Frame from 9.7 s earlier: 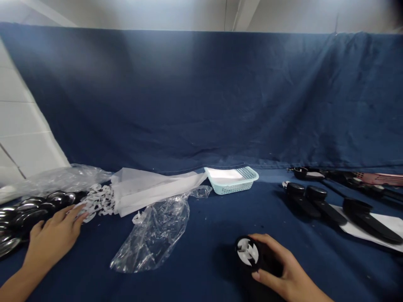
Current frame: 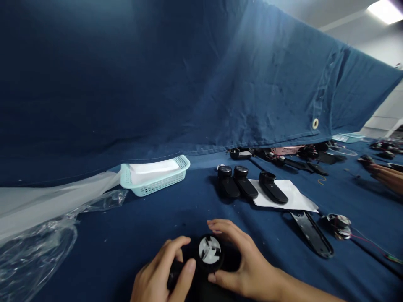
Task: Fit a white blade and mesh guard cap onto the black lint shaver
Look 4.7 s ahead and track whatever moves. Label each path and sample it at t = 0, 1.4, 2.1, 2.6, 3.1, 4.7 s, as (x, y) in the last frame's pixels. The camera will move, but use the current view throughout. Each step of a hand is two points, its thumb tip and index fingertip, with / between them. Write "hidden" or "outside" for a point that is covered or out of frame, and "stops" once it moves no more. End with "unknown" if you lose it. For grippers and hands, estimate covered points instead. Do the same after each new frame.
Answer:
black lint shaver: (213, 268) (211, 266) (210, 268) (212, 251) (214, 253) (235, 246)
round mesh guard cap: (177, 274) (185, 255) (180, 252) hidden hidden (148, 267)
left hand: (187, 257)/(187, 239) (184, 261)/(189, 236) (180, 255)/(187, 229) unknown
right hand: (213, 286)/(209, 231) (216, 286)/(209, 225) (222, 291)/(206, 228) (214, 265)/(210, 219) (215, 263)/(211, 219) (231, 228)/(211, 237)

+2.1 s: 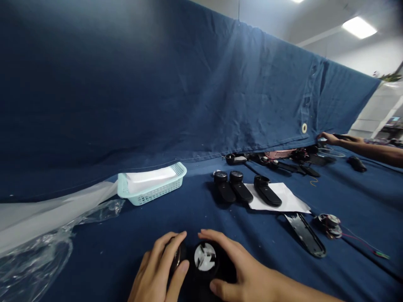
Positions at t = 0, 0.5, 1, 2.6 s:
black lint shaver: (208, 273) (210, 257) (212, 259) (231, 250)
round mesh guard cap: (178, 259) hidden hidden (147, 273)
right hand: (220, 297)/(203, 234) (212, 271)/(208, 224) (213, 269)/(208, 225) (227, 232)/(208, 243)

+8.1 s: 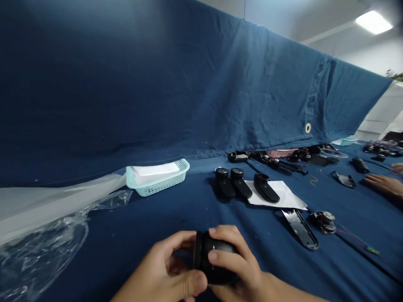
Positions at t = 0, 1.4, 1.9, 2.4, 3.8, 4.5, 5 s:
black lint shaver: (219, 260) (224, 263) (224, 277) (200, 292) (191, 265) (195, 261) (197, 258)
round mesh guard cap: (198, 256) hidden hidden (155, 290) hidden hidden (179, 248)
right hand: (217, 273)/(212, 261) (220, 282)/(218, 250) outside/(220, 269) outside outside/(175, 274) unknown

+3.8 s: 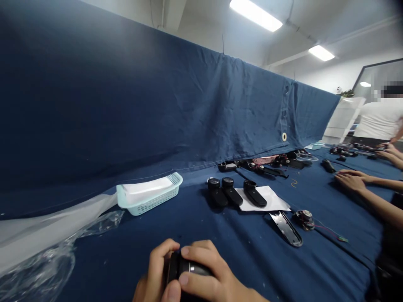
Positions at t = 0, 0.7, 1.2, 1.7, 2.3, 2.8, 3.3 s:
black lint shaver: (194, 275) (196, 272) (198, 270) (201, 274) (196, 273) (193, 268) (195, 259)

